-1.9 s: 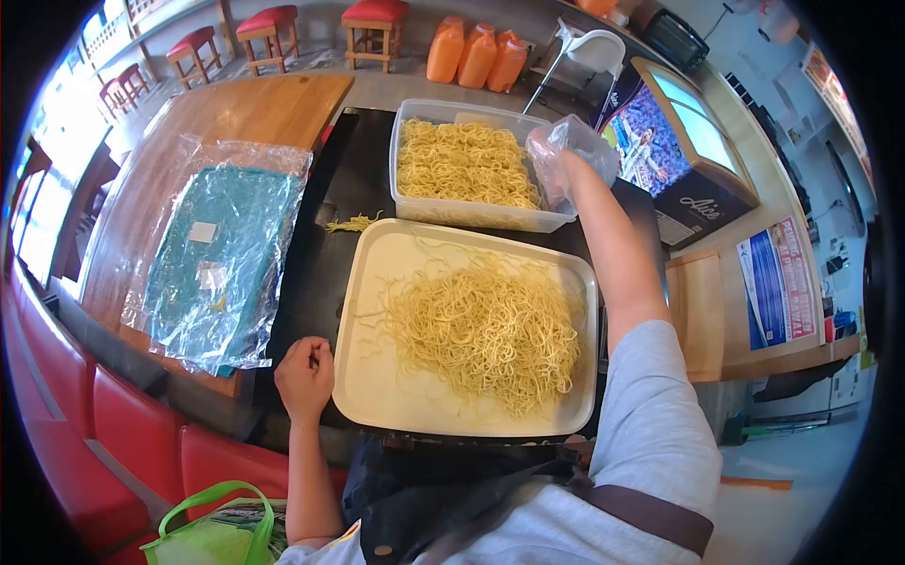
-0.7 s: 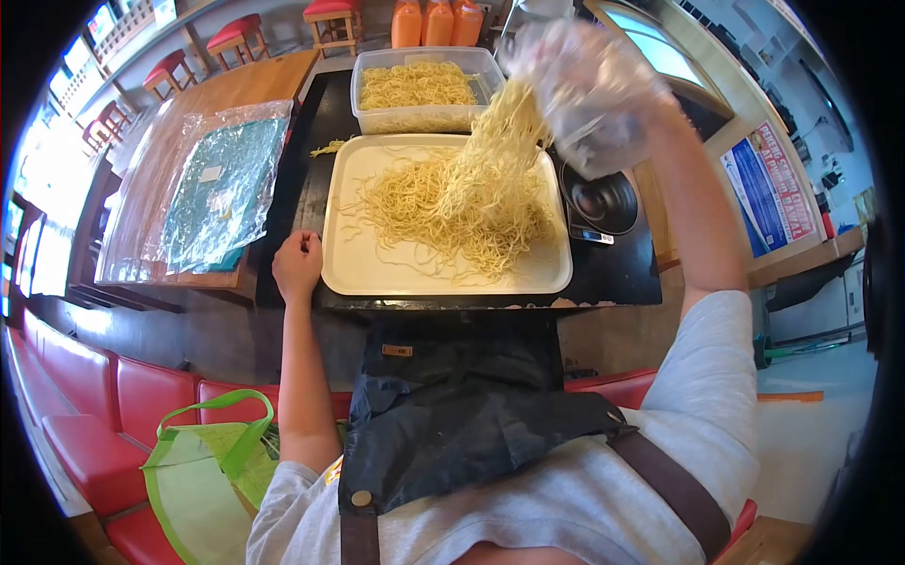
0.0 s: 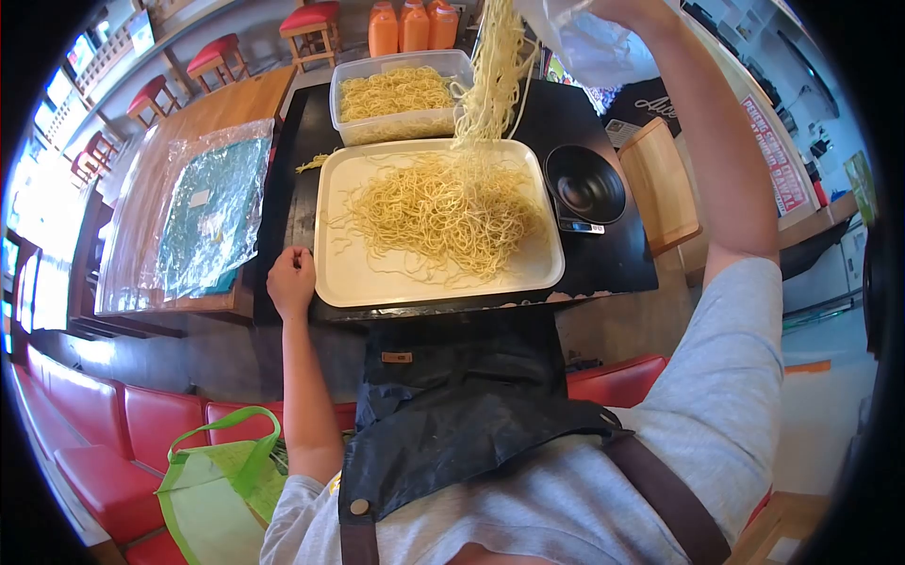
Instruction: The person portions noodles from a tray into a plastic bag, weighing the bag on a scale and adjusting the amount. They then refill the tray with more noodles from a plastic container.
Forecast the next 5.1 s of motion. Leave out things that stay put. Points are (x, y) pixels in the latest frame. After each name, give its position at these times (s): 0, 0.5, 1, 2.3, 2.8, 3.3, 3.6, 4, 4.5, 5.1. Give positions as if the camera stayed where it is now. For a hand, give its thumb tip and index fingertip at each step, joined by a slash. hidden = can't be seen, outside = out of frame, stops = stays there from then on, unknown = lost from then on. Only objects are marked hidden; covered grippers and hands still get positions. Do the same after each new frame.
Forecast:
portion of yellow noodles: (495, 64) (537, 84) (565, 100) (580, 183) stops

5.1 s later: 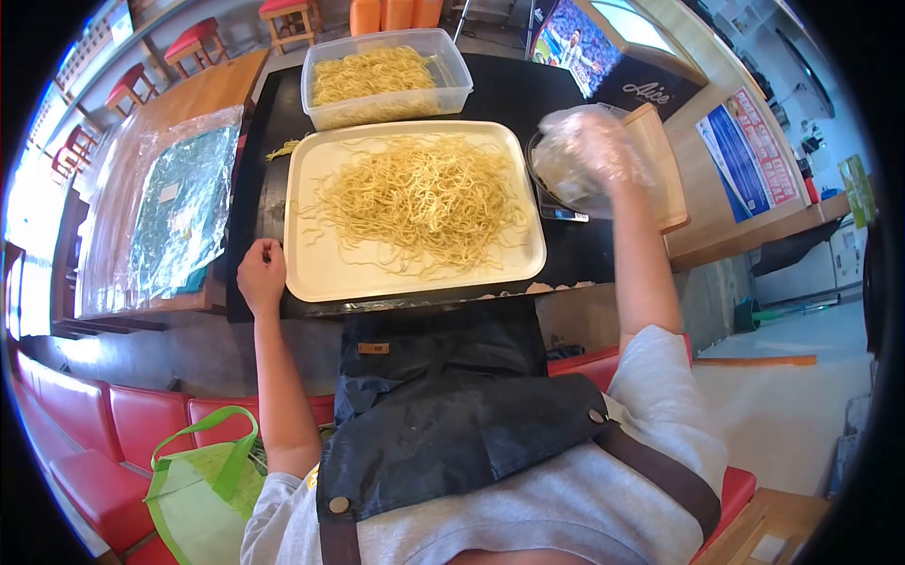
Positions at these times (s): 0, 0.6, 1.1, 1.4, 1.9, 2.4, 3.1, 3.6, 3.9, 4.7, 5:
right hand: (554, 131)/(554, 135) (453, 71)/(454, 43) outside (616, 93)/(616, 73) (682, 209)/(674, 209) (691, 231)/(683, 229) (594, 141)/(599, 149) (574, 107)/(582, 118) (671, 57)/(680, 47) outside (659, 24)/(610, 2)

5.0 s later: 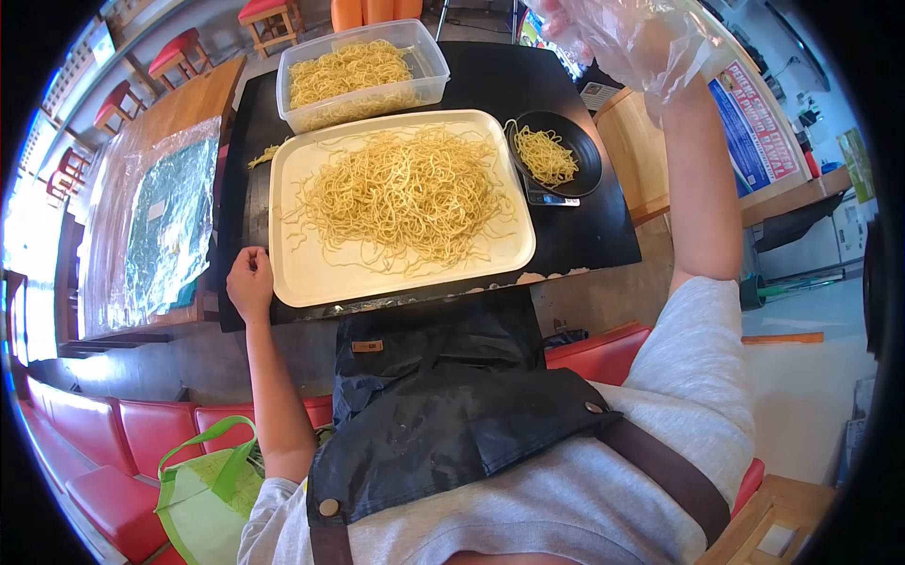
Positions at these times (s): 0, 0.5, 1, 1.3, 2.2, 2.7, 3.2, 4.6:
portion of yellow noodles: (546, 157) (546, 157) (546, 157) (546, 157) (543, 154) (541, 153) (454, 42) hidden
right hand: outside (532, 161)/(532, 153) (552, 142)/(555, 132) (547, 125)/(551, 123) (530, 149)/(543, 150) (524, 151)/(534, 149) (471, 39)/(469, 37) (425, 168)/(416, 157)

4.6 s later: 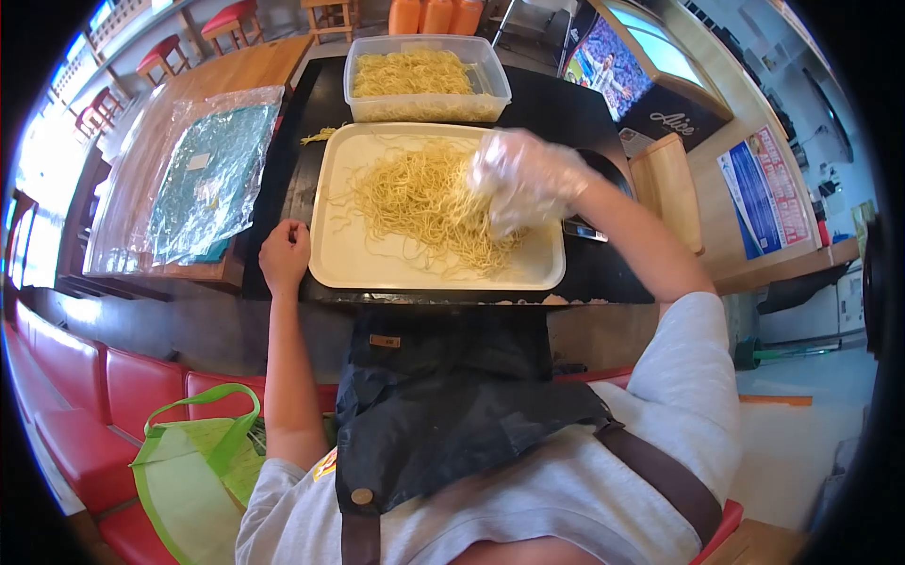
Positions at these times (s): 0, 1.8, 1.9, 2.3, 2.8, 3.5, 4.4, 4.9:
portion of yellow noodles: (474, 198) (622, 160) (590, 198) stops
right hand: (488, 179)/(480, 168) (663, 114)/(655, 102) (625, 172)/(628, 158) (529, 223)/(535, 215) (445, 181)/(453, 151) (464, 219)/(464, 202) (626, 208)/(633, 210) (660, 188)/(646, 189)

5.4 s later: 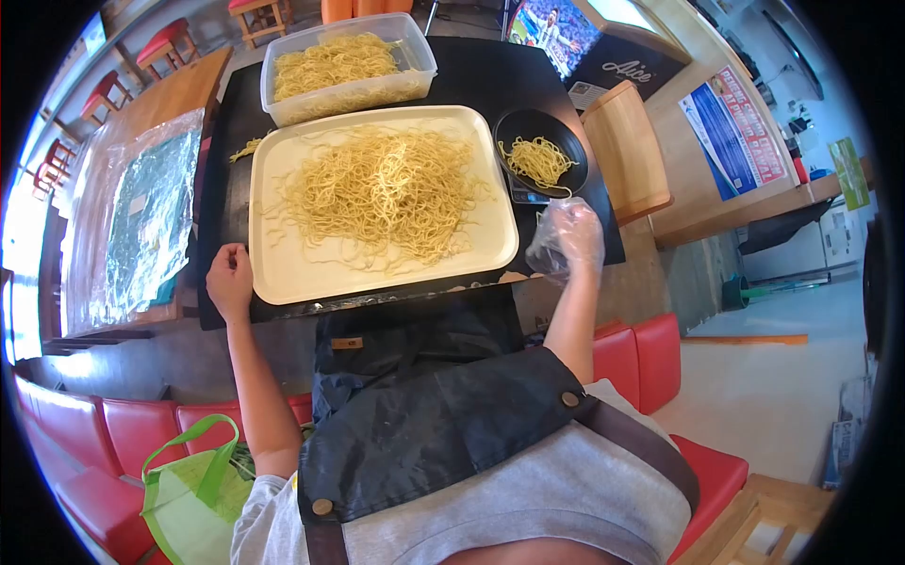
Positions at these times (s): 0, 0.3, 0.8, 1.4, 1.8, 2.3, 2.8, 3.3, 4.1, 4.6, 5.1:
right hand: (551, 208)/(561, 207) (578, 157)/(586, 158) (614, 178)/(615, 182) (435, 157)/(440, 145) (469, 58)/(477, 42) outside (600, 44)/(624, 32) (578, 80)/(587, 76) (563, 83)/(575, 86) (562, 122)/(573, 119) (563, 132)/(575, 130)

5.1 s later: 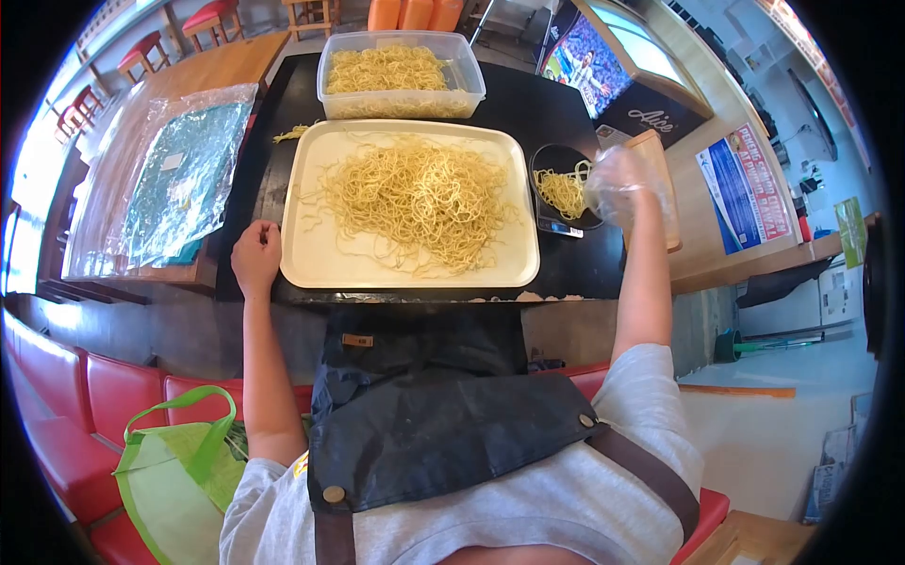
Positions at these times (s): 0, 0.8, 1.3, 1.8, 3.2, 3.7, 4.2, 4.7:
right hand: (592, 170)/(602, 170) (581, 167)/(589, 164) (558, 175)/(573, 173) (649, 112)/(650, 116) (662, 50)/(645, 39) (613, 85)/(603, 77) (543, 188)/(549, 179) (542, 184)/(550, 179)

